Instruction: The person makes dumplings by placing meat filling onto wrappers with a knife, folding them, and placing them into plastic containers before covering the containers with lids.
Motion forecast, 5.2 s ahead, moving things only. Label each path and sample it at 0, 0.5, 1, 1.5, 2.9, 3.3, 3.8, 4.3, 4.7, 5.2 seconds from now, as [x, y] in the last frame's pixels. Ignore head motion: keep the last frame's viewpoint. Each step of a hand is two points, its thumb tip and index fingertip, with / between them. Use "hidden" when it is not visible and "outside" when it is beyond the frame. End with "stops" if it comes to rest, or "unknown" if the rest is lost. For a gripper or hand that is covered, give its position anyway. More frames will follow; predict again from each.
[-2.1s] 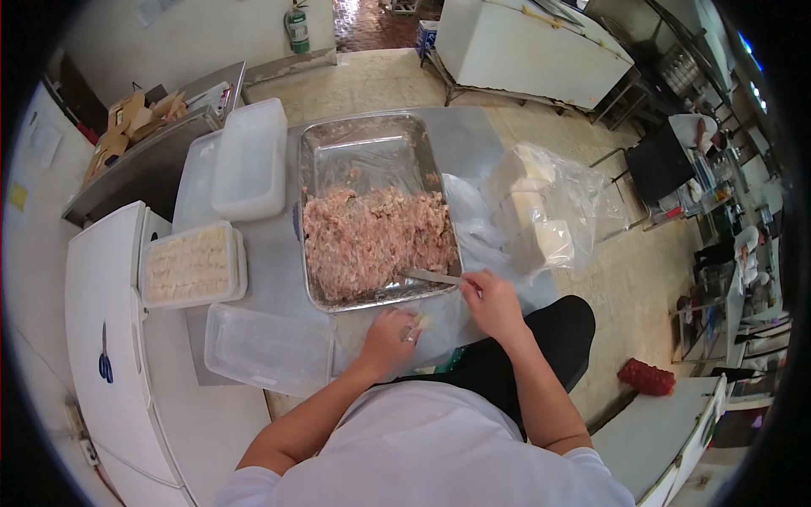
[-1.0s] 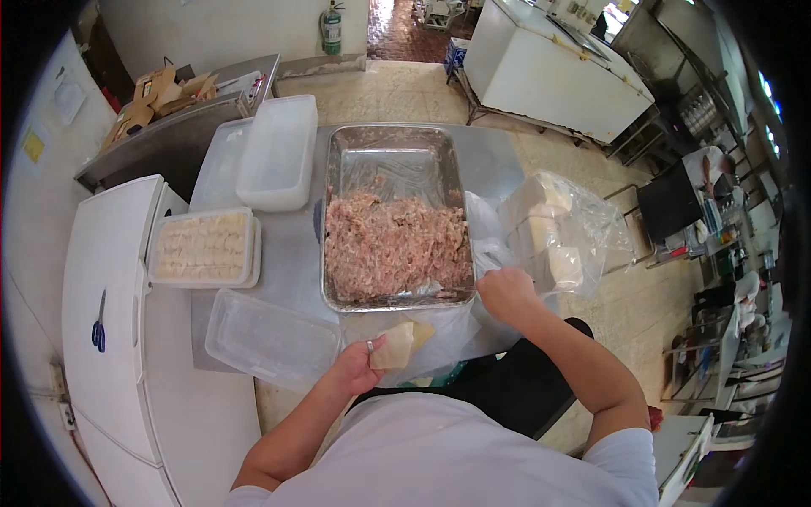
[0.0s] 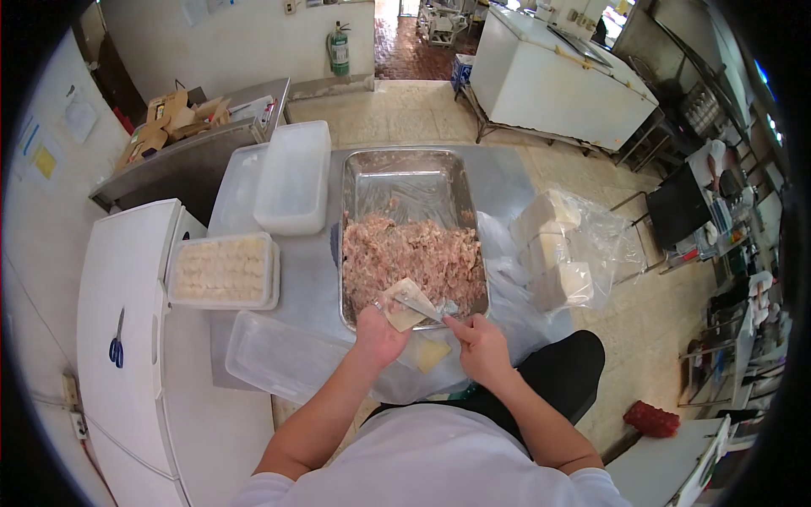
metal knife: [428, 312] [424, 322] [412, 332] [406, 345] [393, 326] [395, 325] [442, 293] [466, 312] [469, 312] [454, 316]
pale yellow dumpling wrapper: [405, 305] [385, 302] [383, 300] [367, 336] [328, 383] [338, 389] stops
pale yellow dumpling wrapper: [431, 352] [431, 352] [431, 352] [431, 352] [431, 352] [431, 352] [431, 352] [440, 349] [429, 352] [404, 353]
left hand: [383, 294]/[402, 285] [361, 291]/[381, 283] [358, 296]/[377, 295] [381, 351]/[373, 336] [336, 387]/[330, 392] [338, 394]/[328, 393] [395, 372]/[386, 366] [434, 356]/[432, 352] [410, 351]/[412, 347] [400, 345]/[405, 338]
right hand: [465, 339]/[447, 319] [462, 345]/[438, 325] [431, 354]/[417, 334] [454, 362]/[430, 347] [405, 360]/[403, 358] [406, 356]/[403, 356] [447, 331]/[445, 333] [470, 348]/[466, 347] [482, 340]/[477, 339] [501, 315]/[501, 315]

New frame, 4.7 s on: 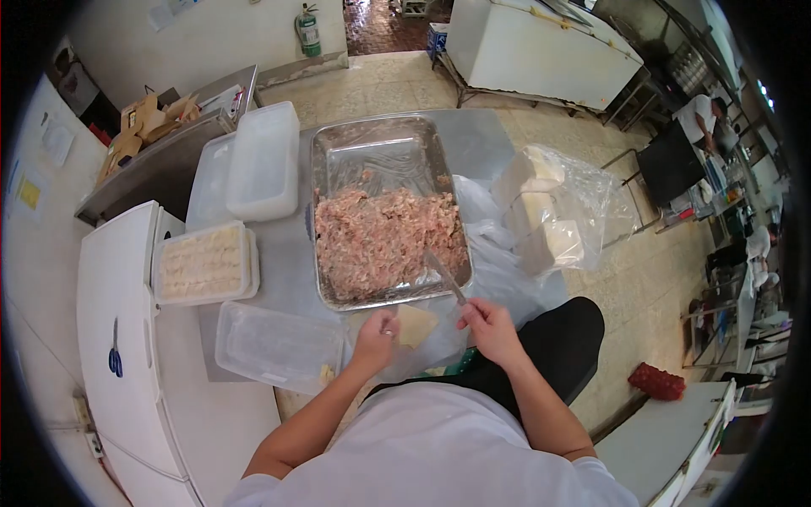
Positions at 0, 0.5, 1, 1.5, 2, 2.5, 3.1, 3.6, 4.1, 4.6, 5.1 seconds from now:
metal knife: [449, 280] [433, 286] [417, 291] [401, 297] [399, 296] [439, 282] [409, 292] [373, 301] [375, 314] [384, 312] [385, 306]
pale yellow dumpling wrapper: [412, 326] [377, 331] [360, 328] [367, 289] [347, 283] [342, 295] [336, 301] [332, 291] [325, 295] [312, 321] [352, 354]
left hand: [393, 326]/[396, 322] [379, 321]/[384, 313] [347, 310]/[367, 306] [348, 276]/[373, 266] [329, 271]/[349, 263] [324, 282]/[342, 275] [321, 286]/[338, 279] [324, 277]/[341, 267] [345, 315]/[346, 305] [352, 320]/[341, 308] [394, 346]/[381, 335]
right hand: [465, 310]/[459, 309] [484, 281]/[485, 281] [487, 282]/[489, 282] [436, 326]/[420, 306] [440, 316]/[417, 297] [458, 286]/[454, 285] [435, 308]/[420, 297] [415, 323]/[394, 305] [395, 334]/[382, 319] [436, 329]/[420, 313] [385, 334]/[380, 329]

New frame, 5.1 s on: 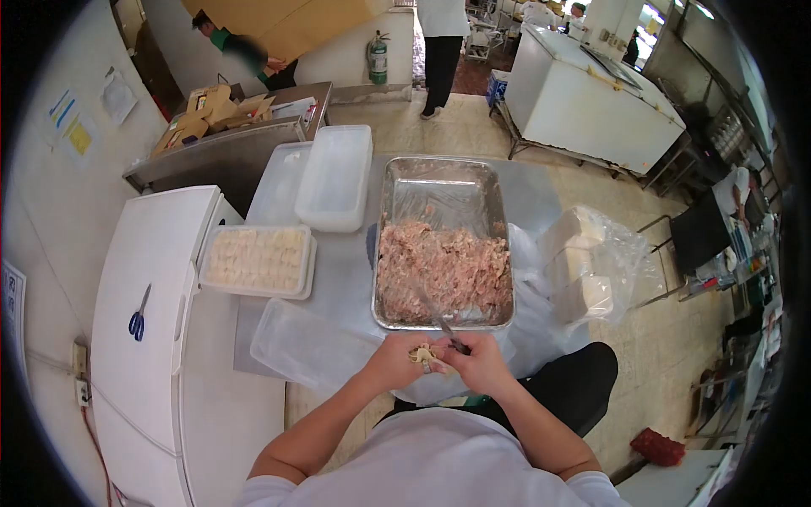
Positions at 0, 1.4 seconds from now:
pale yellow dumpling wrapper: [424, 357] [351, 381]
left hand: [444, 363]/[433, 352] [348, 379]/[336, 381]

